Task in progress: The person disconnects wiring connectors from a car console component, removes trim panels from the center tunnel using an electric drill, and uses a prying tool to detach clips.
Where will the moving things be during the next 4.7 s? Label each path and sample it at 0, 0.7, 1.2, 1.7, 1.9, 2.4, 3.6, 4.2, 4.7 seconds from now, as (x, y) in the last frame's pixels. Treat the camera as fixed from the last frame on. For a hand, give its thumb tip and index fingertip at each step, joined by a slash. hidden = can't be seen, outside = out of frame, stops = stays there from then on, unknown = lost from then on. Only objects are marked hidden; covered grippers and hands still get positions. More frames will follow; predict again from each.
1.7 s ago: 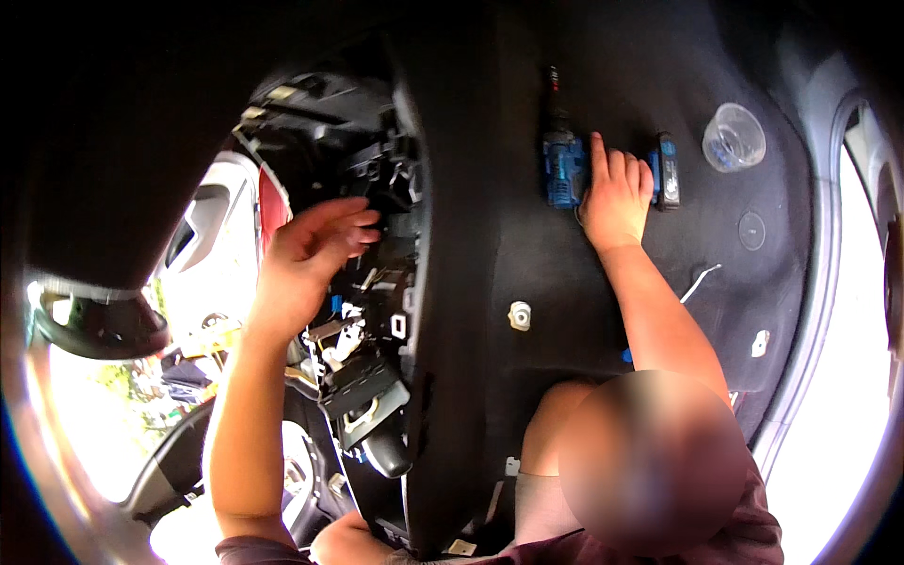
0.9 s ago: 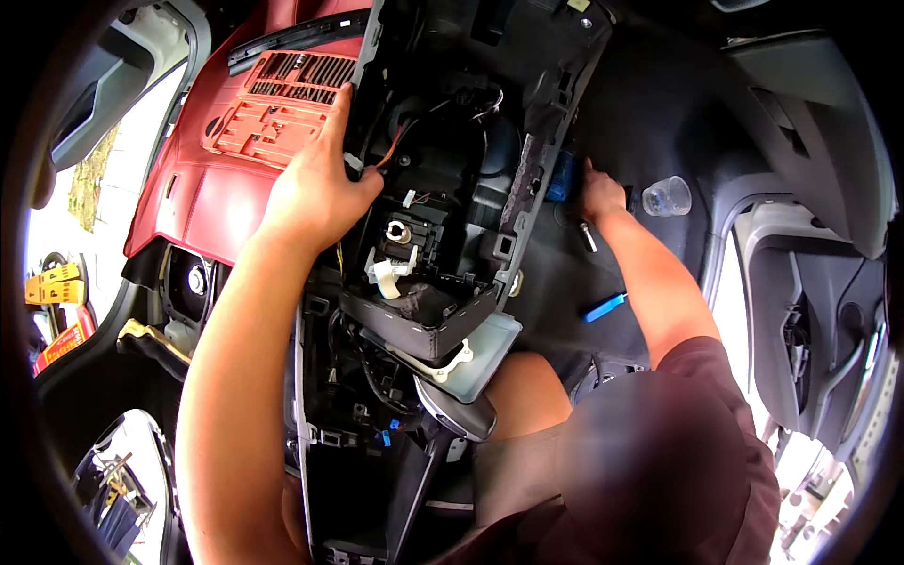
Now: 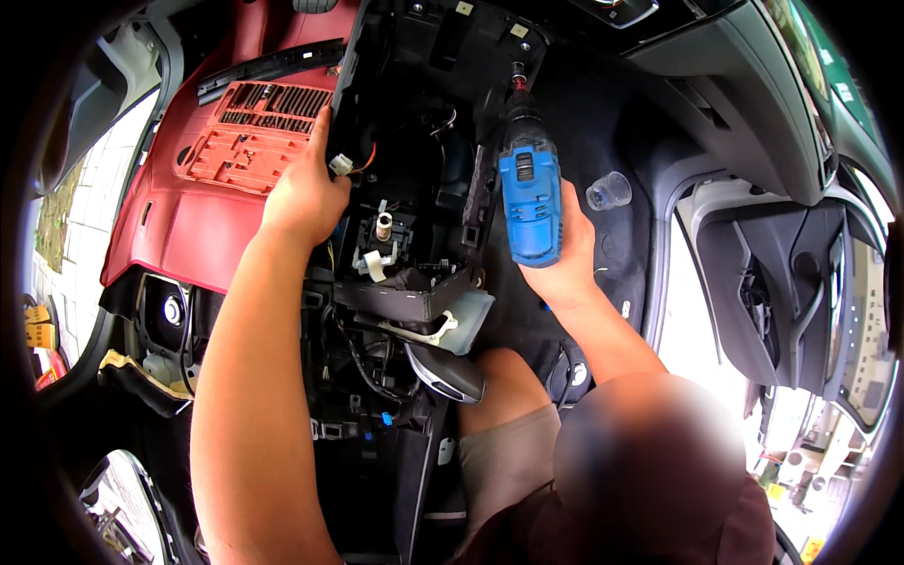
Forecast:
blue cordless drill: (530, 191) (517, 183) (512, 184) (527, 184) (546, 184) (469, 170) (517, 320) (550, 344) (423, 199)
left hand: (337, 181)/(325, 108) (333, 179)/(320, 108) (332, 179)/(320, 106) (331, 184)/(321, 112) (331, 180)/(321, 106) (330, 181)/(319, 107) (558, 125)/(550, 115) (585, 167)/(576, 156) (419, 53)/(437, 60)
right hand: (504, 223)/(537, 177) (503, 206)/(535, 170) (501, 207)/(532, 167) (505, 204)/(529, 174) (509, 200)/(530, 177) (481, 205)/(504, 179) (529, 335)/(544, 279) (558, 361)/(565, 324) (469, 224)/(476, 173)

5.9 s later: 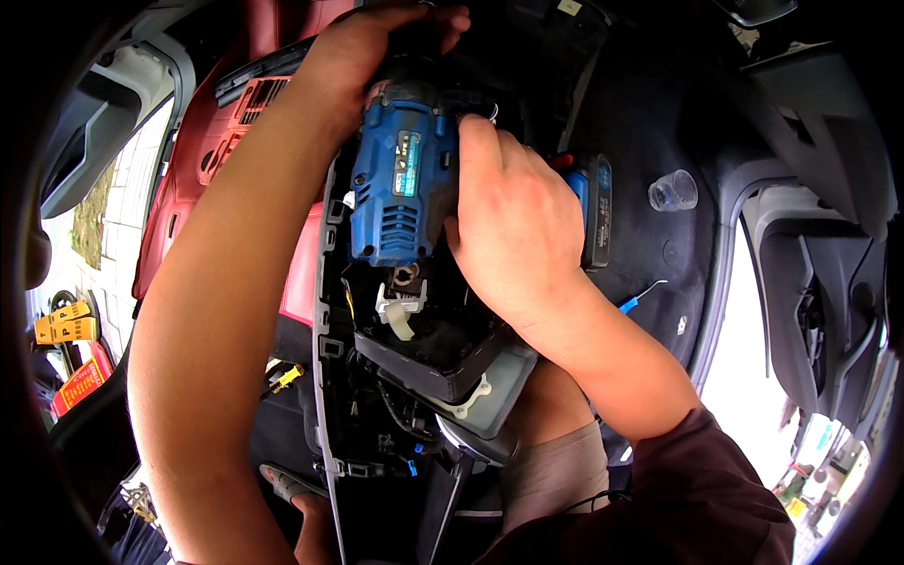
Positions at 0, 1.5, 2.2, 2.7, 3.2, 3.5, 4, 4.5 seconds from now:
blue cordless drill: (404, 169) (351, 161) (486, 353) (580, 288) (584, 295) stops
black center console frame: (395, 346) (395, 346) (395, 346) (395, 346) (395, 346) (395, 346) (416, 369) (412, 368)
left hand: (418, 7)/(450, 14) outside (399, 23)/(417, 38) (596, 411)/(609, 401) (608, 414)/(627, 388) (312, 409)/(285, 374) (328, 409)/(318, 391) (327, 398)/(317, 385)
right hand: (473, 186)/(474, 151) (440, 188)/(449, 173) (563, 317)/(565, 251) (613, 313)/(619, 276) (653, 302)/(650, 299) (695, 172)/(693, 170) (659, 231)/(657, 210) (503, 311)/(519, 267)

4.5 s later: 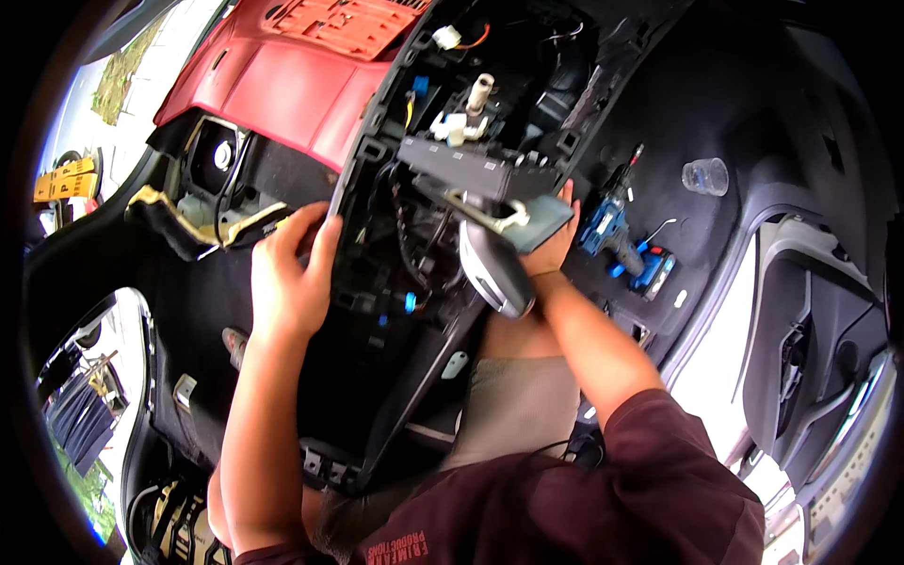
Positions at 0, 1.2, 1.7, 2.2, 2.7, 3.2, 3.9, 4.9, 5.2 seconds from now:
black wiring harness with connectors: (407, 257) (407, 257) (407, 257) (407, 257) (407, 257) (407, 257) (433, 272) (404, 235) (404, 235)
black center console frame: (424, 233) (429, 235) (409, 228) (425, 244) (406, 275) (401, 274) (393, 280) (391, 270) (391, 270)
left hand: (336, 221)/(327, 211) (350, 206)/(344, 182) (357, 181)/(354, 152) (381, 172)/(375, 156) (394, 234)/(457, 250) (364, 173)/(376, 192) (417, 260)/(425, 246) (319, 62)/(320, 20) (337, 87)/(342, 52)
right hand: (523, 217)/(550, 180) (533, 203)/(557, 172) (485, 285)/(468, 280) (419, 346)/(448, 347) (411, 366)/(441, 362) (403, 378)/(438, 367) (403, 376)/(436, 366) (495, 363)/(504, 355) (589, 303)/(605, 307)

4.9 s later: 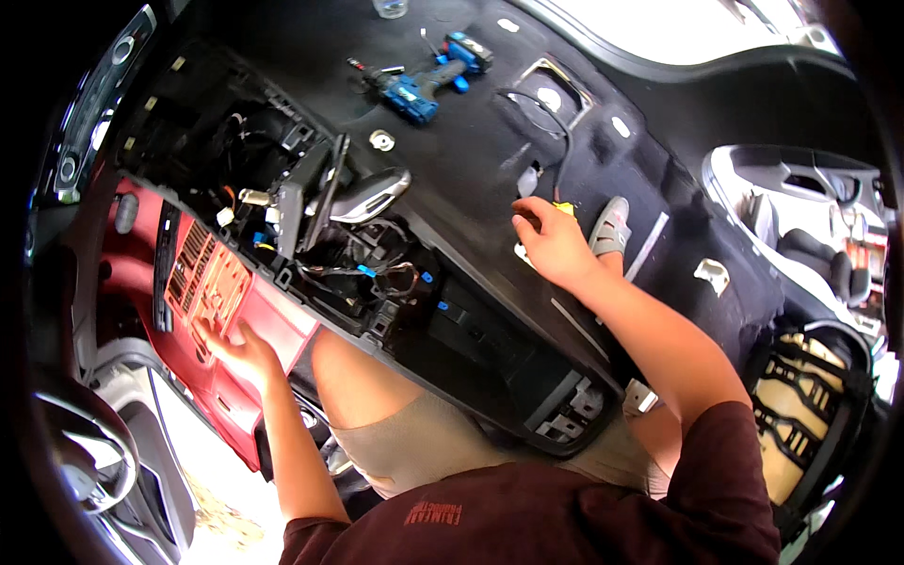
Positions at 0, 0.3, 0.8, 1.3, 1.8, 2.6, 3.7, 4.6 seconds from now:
blue-handled pry tool: (452, 73) (452, 73) (470, 84) (472, 94) (477, 133) (369, 279) (425, 304) (410, 291)
black wiring harness with connectors: (346, 271) (346, 271) (346, 271) (346, 271) (346, 271) (346, 271) (368, 255) (373, 262)
left hand: (235, 321)/(203, 316) (268, 313)/(240, 305) (268, 317)/(241, 306) (269, 317)/(241, 306) (272, 321)/(243, 307) (274, 317)/(244, 302) (347, 248)/(335, 241) (360, 200)/(349, 207)
right hand: (513, 215)/(513, 205) (490, 116)/(500, 101) (475, 93)/(491, 94) (492, 120)/(513, 102) (486, 141)/(503, 154) (444, 256)/(477, 252) (441, 288)/(421, 304) (415, 284)/(419, 305)

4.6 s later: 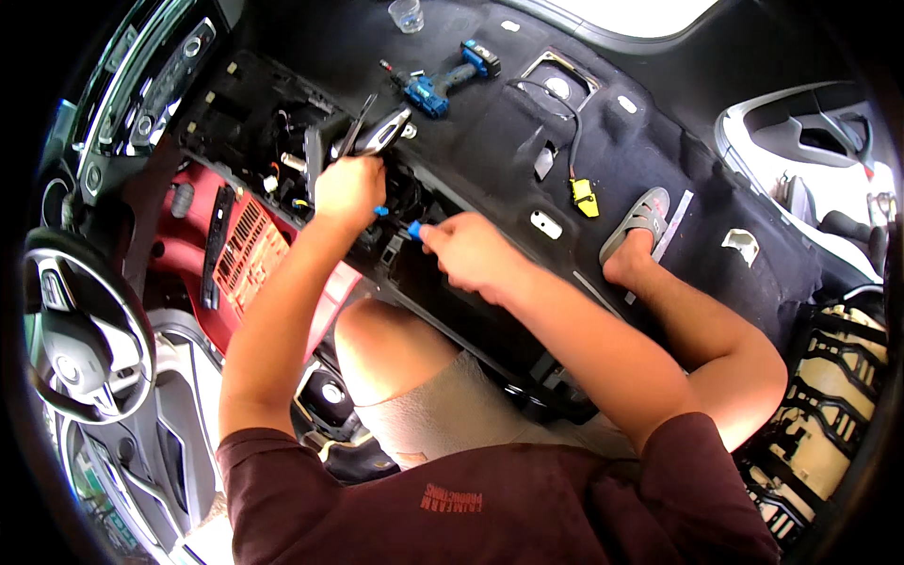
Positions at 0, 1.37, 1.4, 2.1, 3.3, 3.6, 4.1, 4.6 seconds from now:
blue-handled pry tool: (417, 230) (429, 216) (426, 218) (423, 210) (429, 217) stops
gear shifter with trim surround: (359, 137) (359, 137) (359, 137) (359, 137) (351, 140) (340, 123) (307, 111) (302, 110)
black wiring harness with connectors: (387, 206) (383, 204) (382, 204) (381, 202) (356, 227) stops
left hand: (383, 168)/(376, 176) (380, 206)/(363, 209) (377, 204)/(362, 209) (372, 203)/(363, 203) (356, 179)/(338, 159) (337, 155)/(308, 109) (290, 122)/(273, 123) (331, 143)/(327, 123)
right hand: (425, 230)/(431, 253) (430, 225)/(440, 233) (427, 227)/(437, 233) (416, 217)/(421, 234) (423, 226)/(431, 227) stops

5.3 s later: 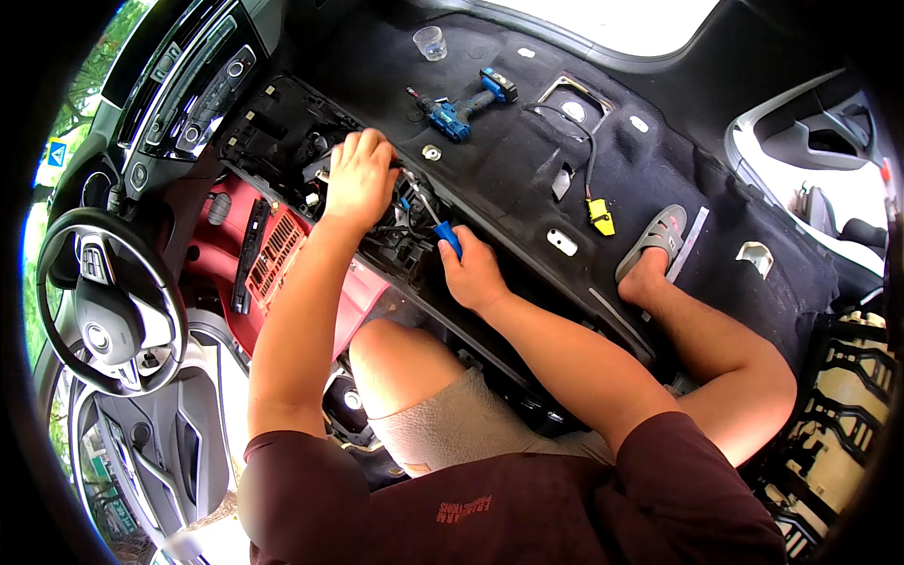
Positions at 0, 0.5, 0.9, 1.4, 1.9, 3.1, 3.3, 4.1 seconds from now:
blue-handled pry tool: (445, 233) (472, 263) (492, 275) (473, 262) (469, 254) (473, 240) (434, 234) (390, 194)
black wiring harness with connectors: (398, 181) (389, 202) (382, 204) (367, 212) (355, 222) (279, 233) (270, 235) (242, 188)
left hand: (395, 173)/(393, 157) (390, 208)/(387, 187) (372, 210)/(365, 200) (378, 209)/(369, 200) (374, 221)/(365, 213) (253, 286)/(249, 279) (246, 283)/(244, 277) (198, 217)/(197, 212)
right hand: (442, 242)/(449, 243) (470, 274)/(477, 273) (492, 293)/(503, 287) (475, 276)/(482, 277) (471, 266)/(479, 269) (461, 256)/(475, 250) (432, 244)/(441, 239) (389, 201)/(403, 208)

